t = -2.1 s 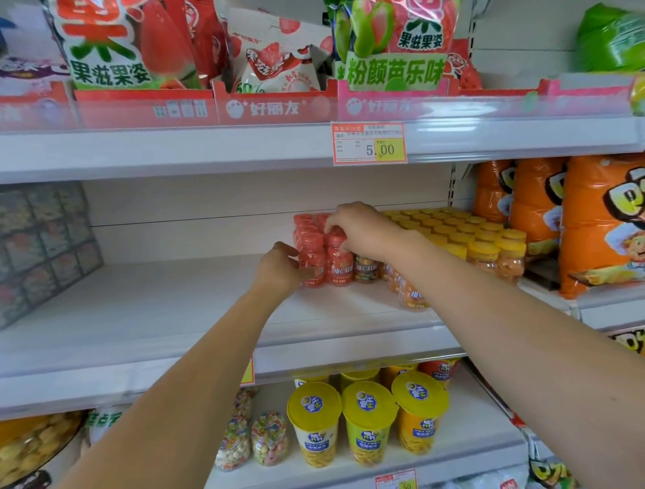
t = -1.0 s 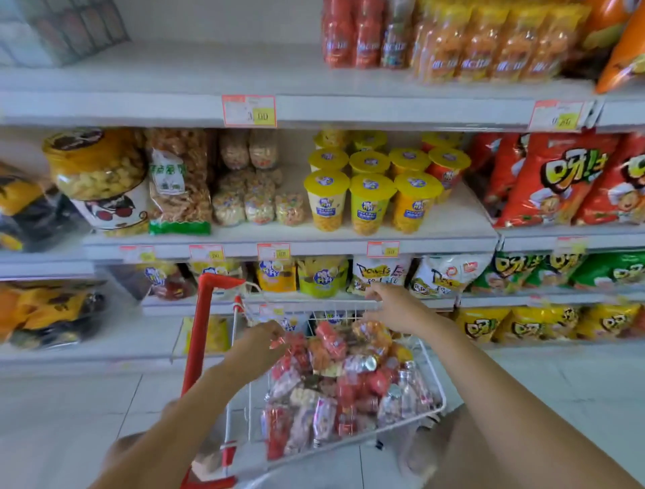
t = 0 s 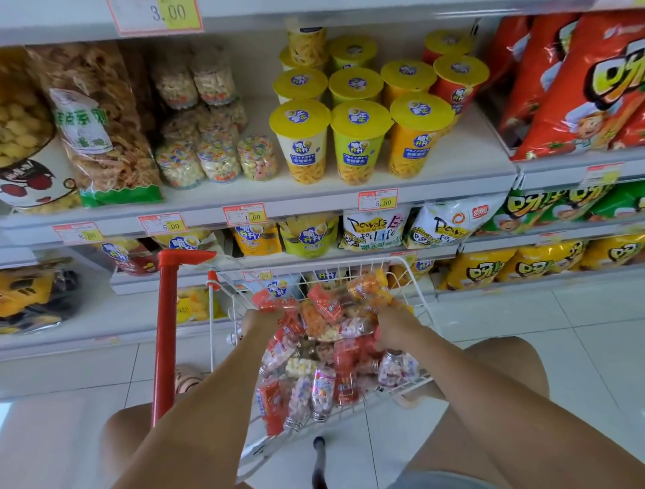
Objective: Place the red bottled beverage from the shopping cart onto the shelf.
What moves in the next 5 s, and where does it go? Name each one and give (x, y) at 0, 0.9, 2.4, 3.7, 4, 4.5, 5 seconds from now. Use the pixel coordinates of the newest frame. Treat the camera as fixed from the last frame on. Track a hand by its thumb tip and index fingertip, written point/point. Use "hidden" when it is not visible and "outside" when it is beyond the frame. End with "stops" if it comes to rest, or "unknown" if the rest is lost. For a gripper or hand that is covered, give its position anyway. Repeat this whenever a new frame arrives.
red bottle: (267, 302) outside outside hidden hidden hidden outside
red bottle: (375, 341) outside outside hidden hidden hidden outside
red bottle: (279, 310) (279, 310) (279, 310) (279, 310) (284, 307) (284, 305) (272, 206)
red bottle: (326, 303) (326, 303) hidden (323, 302) (323, 302) (323, 298) (357, 197)
left hand: (281, 309)/(272, 319) outside outside (264, 313)/(264, 303) (271, 318)/(266, 302) (280, 308)/(267, 308) (257, 206)/(258, 180)
right hand: (374, 346)/(384, 330) outside outside (321, 314)/(328, 293) (319, 315)/(330, 295) (319, 313)/(330, 297) (327, 235)/(342, 200)

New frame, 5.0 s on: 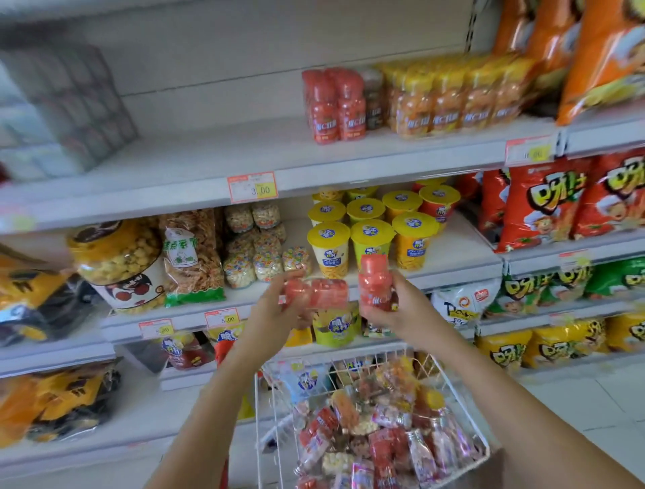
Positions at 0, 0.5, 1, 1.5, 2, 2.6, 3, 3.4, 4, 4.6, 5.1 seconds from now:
red bottle: (315, 294) (312, 90) (329, 118) stops
red bottle: (375, 285) (377, 81) (360, 107) (364, 115) (358, 112) stops
orange bottle with yellow cap: hidden hidden hidden hidden hidden hidden hidden hidden (386, 368) (398, 373) (396, 348)
orange bottle with yellow cap: hidden hidden hidden hidden hidden hidden hidden hidden (402, 374) (413, 386) (427, 357)
left hand: (306, 294)/(308, 277) (307, 91)/(301, 56) (322, 116)/(340, 84) (343, 138)/(327, 131) (337, 140)/(326, 142) (334, 135)/(325, 140) (325, 272)/(319, 294) (282, 408)/(285, 408) (375, 372)/(374, 358) (384, 383)/(383, 363) (397, 355)/(393, 355)
right hand: (357, 312)/(365, 287) (343, 107)/(372, 83) (342, 128)/(368, 108) (363, 134)/(369, 136) (345, 129)/(354, 132) (365, 129)/(360, 123) (365, 249)/(373, 248) (389, 369)/(400, 357) (391, 396)/(403, 392) (407, 397)/(415, 373) (416, 370)/(425, 349)

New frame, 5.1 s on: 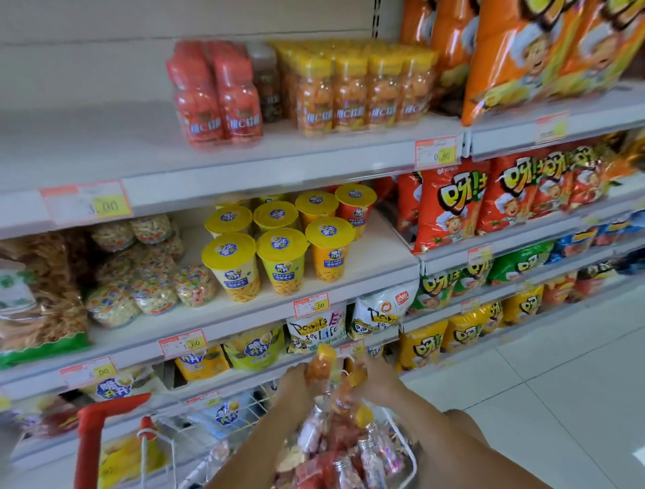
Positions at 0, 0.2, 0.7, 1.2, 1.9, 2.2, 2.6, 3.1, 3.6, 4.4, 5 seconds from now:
orange bottle with yellow cap: (319, 369) (321, 330) (337, 88) (323, 114) (325, 116) (323, 109) (329, 64) outside outside (280, 12) (276, 5)
orange bottle with yellow cap: (352, 375) (359, 344) (490, 46) (455, 72) (442, 88) (444, 81) stops
left hand: (321, 378)/(317, 377) (335, 345)/(323, 348) (359, 114)/(344, 93) (343, 133)/(334, 117) (344, 128)/(328, 109) (345, 122)/(330, 109) (347, 70)/(326, 78) (157, 9)/(162, 11) (180, 6)/(203, 45) (178, 22)/(194, 29) (175, 19)/(189, 29)
right hand: (341, 394)/(350, 366) (353, 352)/(363, 327) (494, 51)/(510, 1) (464, 61)/(455, 21) (442, 77)/(450, 50) (442, 17)/(452, 3) (317, 60)/(322, 73) outside/(300, 2) (262, 7)/outside (266, 27)/(274, 19) (255, 28)/(277, 27)

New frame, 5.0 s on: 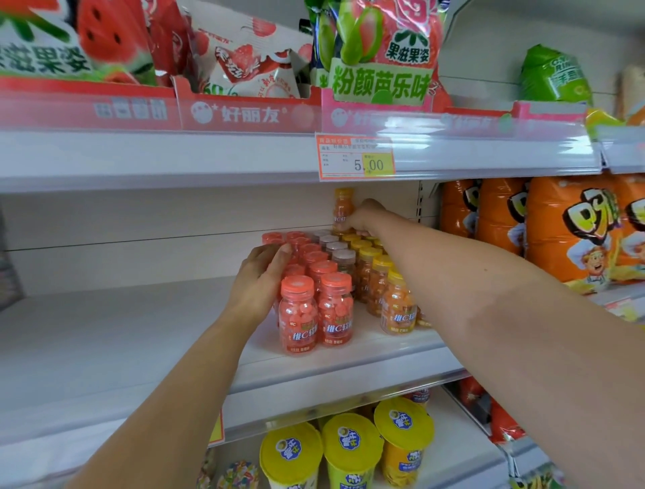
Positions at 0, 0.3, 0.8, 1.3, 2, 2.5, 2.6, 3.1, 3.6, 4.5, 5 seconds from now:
red bottle: hidden hidden hidden hidden outside outside outside (131, 336) (195, 288) (227, 259) (244, 262)
red bottle: hidden hidden hidden hidden outside outside outside (208, 314) (230, 285) (250, 258) (271, 254)
left hand: (286, 241)/(289, 241) (277, 234)/(277, 235) outside outside outside outside outside (150, 314)/(134, 289) (206, 285)/(191, 274) (235, 274)/(223, 272) (251, 287)/(241, 283)
right hand: (331, 228)/(348, 227) (343, 230)/(358, 224) (380, 437)/(438, 461) outside outside outside outside (177, 314)/(200, 286) (225, 288)/(220, 264) (244, 260)/(249, 236) (258, 232)/(258, 231)

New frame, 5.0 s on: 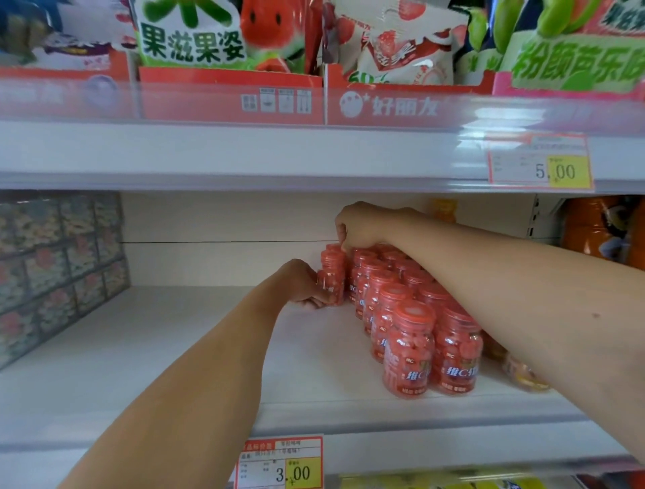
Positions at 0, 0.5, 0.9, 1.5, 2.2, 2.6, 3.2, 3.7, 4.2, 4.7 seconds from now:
red bottle: outside outside outside outside outside outside outside (312, 323) (314, 289) (326, 286)
red bottle: hidden hidden hidden hidden hidden outside outside (464, 429) (345, 280) (348, 296)
left hand: (336, 301)/(326, 295) (330, 295)/(319, 303) outside outside outside outside outside (322, 325)/(299, 291) (324, 313)/(310, 296) (326, 314)/(320, 310)
right hand: (348, 243)/(346, 241) (364, 235)/(360, 239) outside outside outside outside outside (411, 468)/(423, 345) (335, 277)/(334, 240) (344, 294)/(333, 262)

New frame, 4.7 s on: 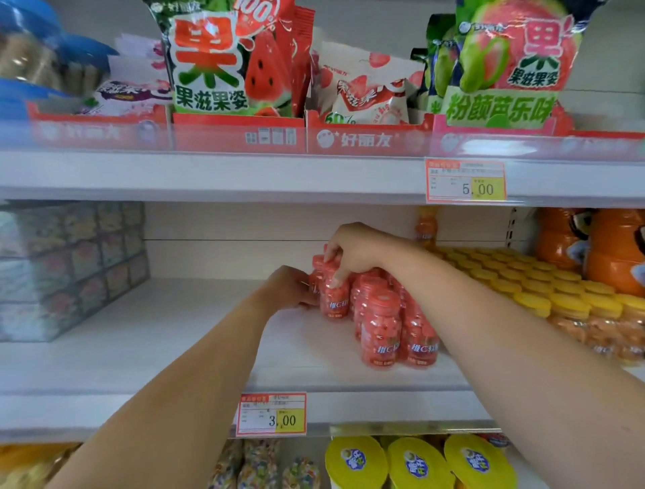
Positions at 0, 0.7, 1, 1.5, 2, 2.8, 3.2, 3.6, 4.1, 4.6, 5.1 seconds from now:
red bottle: (335, 287) (335, 293) (337, 286) (341, 303) stops
left hand: (318, 304)/(313, 301) (330, 321)/(324, 303) (346, 318)/(319, 307) outside outside outside outside outside outside outside outside
right hand: (332, 286)/(324, 259) (334, 279)/(332, 263) (341, 260)/(340, 255) outside outside outside outside outside outside outside outside

